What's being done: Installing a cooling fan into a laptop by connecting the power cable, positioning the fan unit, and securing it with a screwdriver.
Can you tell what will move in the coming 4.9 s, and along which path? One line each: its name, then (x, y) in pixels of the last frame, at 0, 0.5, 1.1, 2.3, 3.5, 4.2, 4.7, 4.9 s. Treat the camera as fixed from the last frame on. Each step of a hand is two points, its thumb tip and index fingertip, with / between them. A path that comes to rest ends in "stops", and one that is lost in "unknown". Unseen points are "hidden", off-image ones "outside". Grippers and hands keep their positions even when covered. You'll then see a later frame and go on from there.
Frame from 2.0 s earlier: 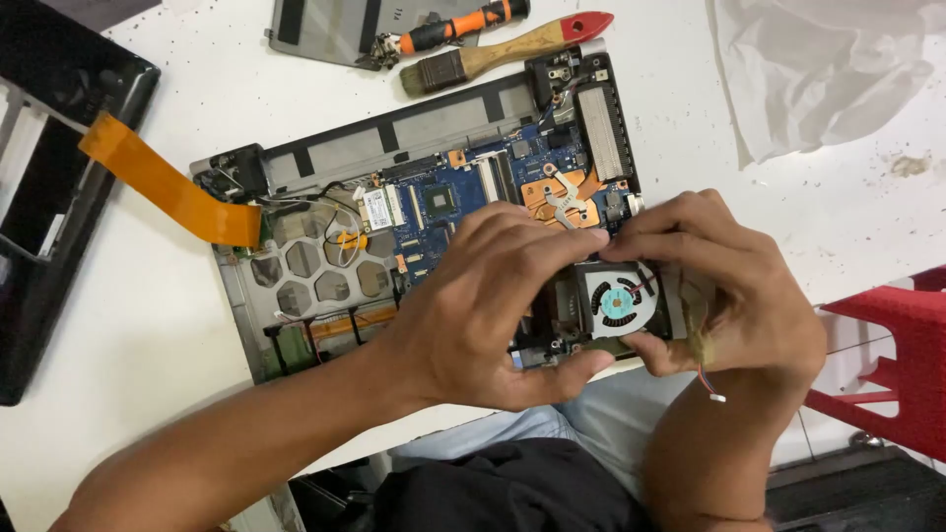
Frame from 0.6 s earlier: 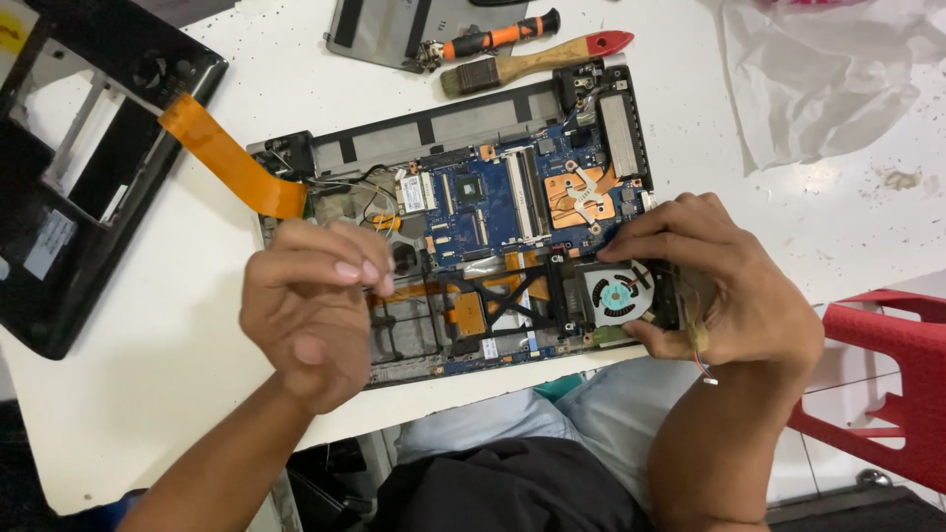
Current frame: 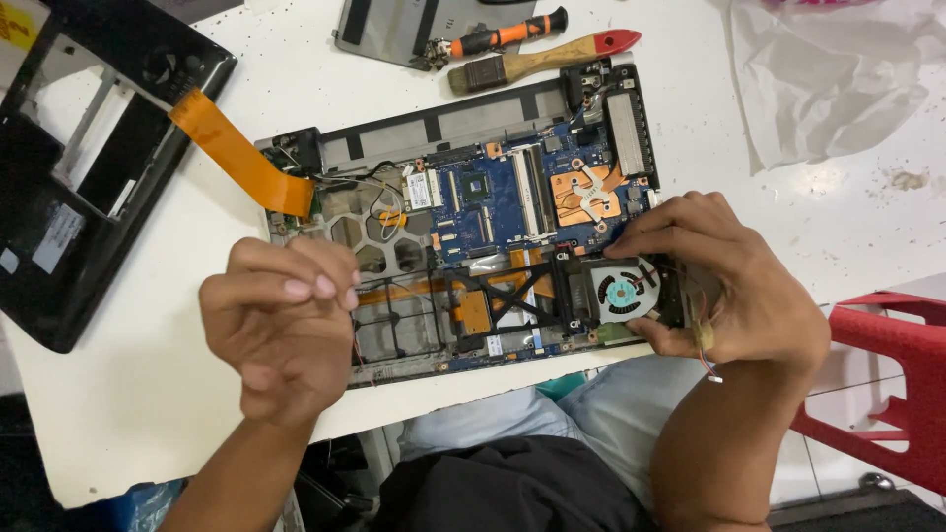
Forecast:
silver laptop cooling fan with teal label and cable: (622, 291) (623, 287) (620, 287) (619, 286) (631, 284) (610, 272) (600, 257) (637, 253)
left hand: (247, 375)/(302, 300) (316, 368)/(368, 298) (328, 310)/(390, 249) (178, 265)/(279, 255) (598, 351)/(615, 245) (586, 317)/(598, 232) (585, 305)/(582, 219) (595, 331)/(599, 248)
right hand: (632, 338)/(614, 260) (631, 329)/(616, 254) (628, 323)/(606, 258) (626, 328)/(609, 254) (634, 319)/(632, 248) (625, 312)/(645, 220) (624, 253)/(633, 200) (666, 220)/(664, 195)

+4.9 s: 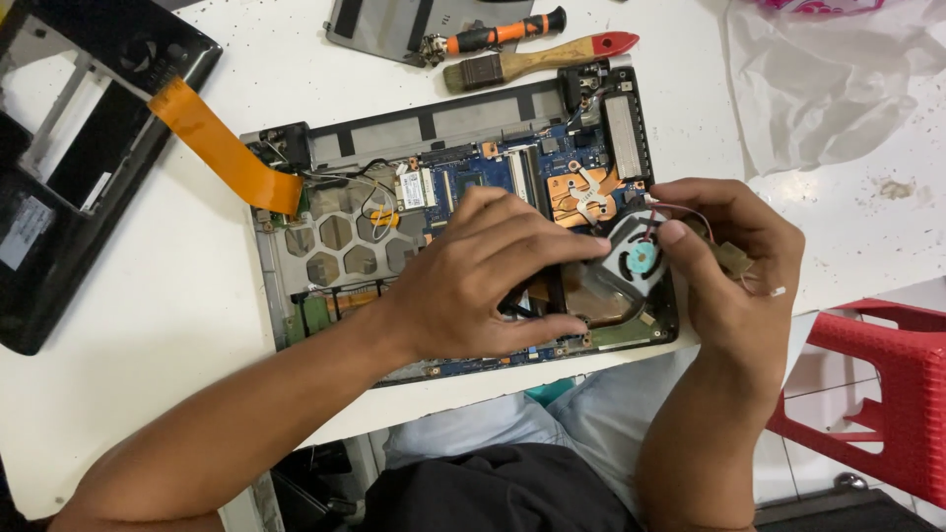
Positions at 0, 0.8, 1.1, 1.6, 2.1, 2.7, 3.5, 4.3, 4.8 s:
silver laptop cooling fan with teal label and cable: (633, 256) (615, 290) (616, 289) (609, 292) (599, 290) (602, 290) (606, 285) stops
left hand: (590, 334)/(597, 250) (574, 301)/(587, 260) (574, 302)/(587, 257) (577, 303)/(577, 275) (573, 336)/(557, 313) (551, 285)/(598, 257) (574, 308)/(579, 254) (578, 302)/(561, 280) (572, 301)/(541, 296)
right hand: (662, 223)/(660, 197) (617, 253)/(613, 248) (624, 251)/(620, 242) (607, 259)/(617, 230) (637, 308)/(676, 206) (619, 340)/(631, 246) (627, 327)/(656, 268) (633, 321)/(662, 263) (627, 332)/(644, 252)

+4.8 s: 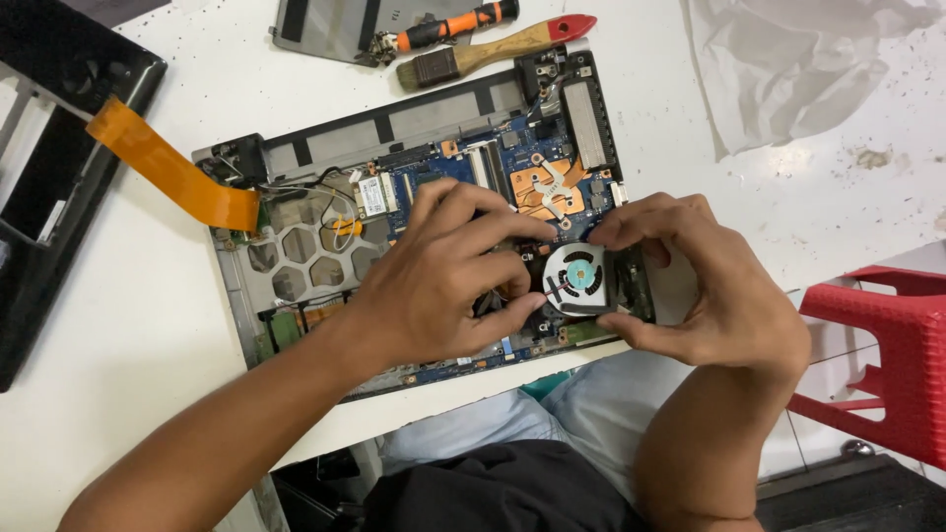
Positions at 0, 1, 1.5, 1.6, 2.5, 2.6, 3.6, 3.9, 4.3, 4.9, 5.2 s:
silver laptop cooling fan with teal label and cable: (579, 279) (576, 279) (573, 280) (573, 280) (590, 268) (617, 258) (554, 250) (552, 257) (558, 265) (570, 271) (581, 274)
left hand: (544, 300)/(511, 297) (543, 299)/(505, 301) (538, 300)/(504, 302) (539, 301)/(505, 303) (535, 289)/(532, 256) (530, 291)/(534, 228) (531, 290)/(531, 231) (518, 287)/(539, 220) (517, 294)/(537, 218) (531, 298)/(558, 224) (538, 318)/(567, 226)
right hand: (604, 327)/(614, 244) (596, 322)/(600, 239) (590, 324)/(596, 246) (590, 324)/(596, 246) (580, 313)/(578, 225) (614, 303)/(613, 214) (619, 275)/(632, 244) (622, 273)/(684, 219) (609, 279)/(649, 199) (579, 311)/(607, 217) (595, 309)/(608, 221)

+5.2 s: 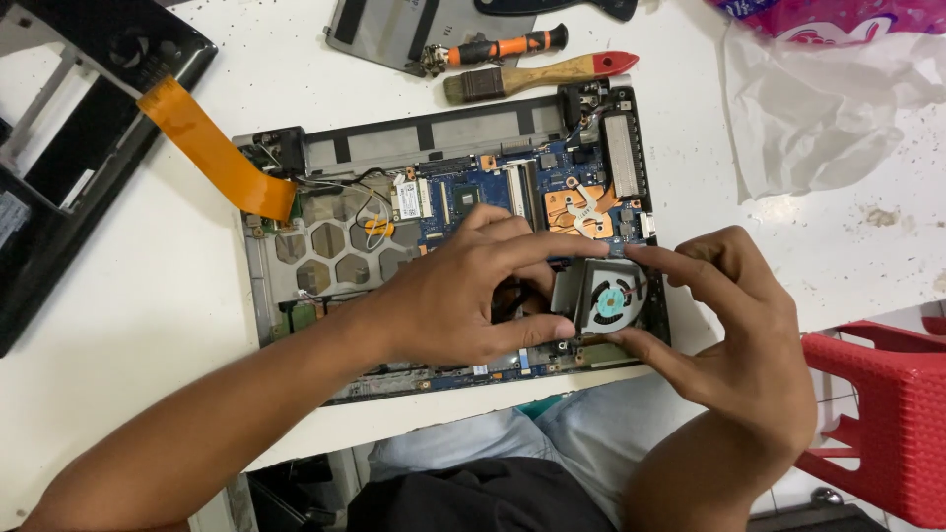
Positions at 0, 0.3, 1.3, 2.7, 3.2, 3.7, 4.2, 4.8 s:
left hand: (565, 335)/(599, 249) (562, 341)/(593, 283) (563, 376)/(583, 257) (565, 362)/(579, 278) (565, 357)/(579, 285) (571, 368)/(594, 282) (588, 359)/(593, 278) (602, 343)/(594, 280)
right hand: (616, 332)/(638, 249) (620, 352)/(614, 268) (619, 345)/(622, 266) (607, 346)/(611, 262) (610, 344)/(608, 262) (608, 345)/(617, 249) (618, 362)/(634, 247) (660, 295)/(677, 266)

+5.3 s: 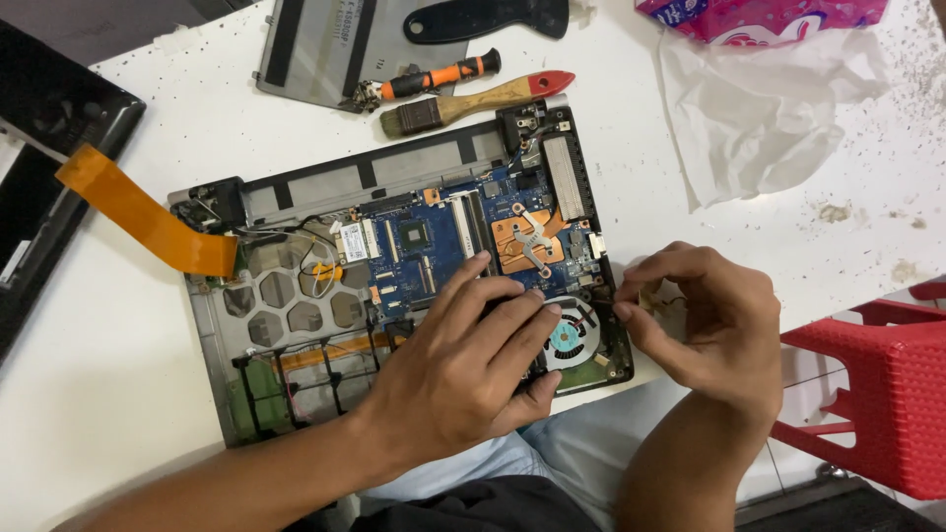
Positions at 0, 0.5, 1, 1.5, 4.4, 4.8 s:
right hand: (621, 304)/(638, 280) (604, 337)/(600, 289) (605, 328)/(602, 292) (603, 336)/(601, 295) outside (918, 310)/(826, 329)

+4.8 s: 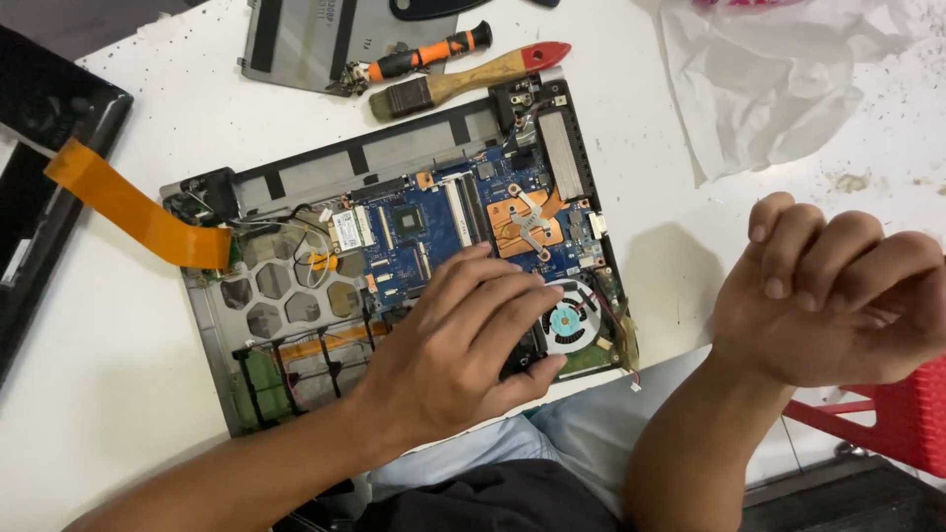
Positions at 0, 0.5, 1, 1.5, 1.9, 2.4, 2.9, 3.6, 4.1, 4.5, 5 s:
left hand: (566, 357)/(555, 294) (563, 350)/(554, 290) (563, 351)/(552, 291) (560, 352)/(549, 294) (560, 354)/(548, 295) (560, 356)/(547, 303) (559, 355)/(543, 304) (558, 352)/(539, 310) (560, 359)/(542, 305) (563, 368)/(537, 320) (560, 359)/(543, 300)
right hand: (938, 286)/(837, 309) (748, 268)/(756, 299) (613, 340)/(633, 308) (605, 312)/(612, 318) (625, 325)/(622, 336) (623, 328)/(616, 334) (616, 339)/(603, 326) (613, 340)/(605, 323) (610, 345)/(613, 327) (607, 345)/(612, 326) (613, 341)/(615, 307)

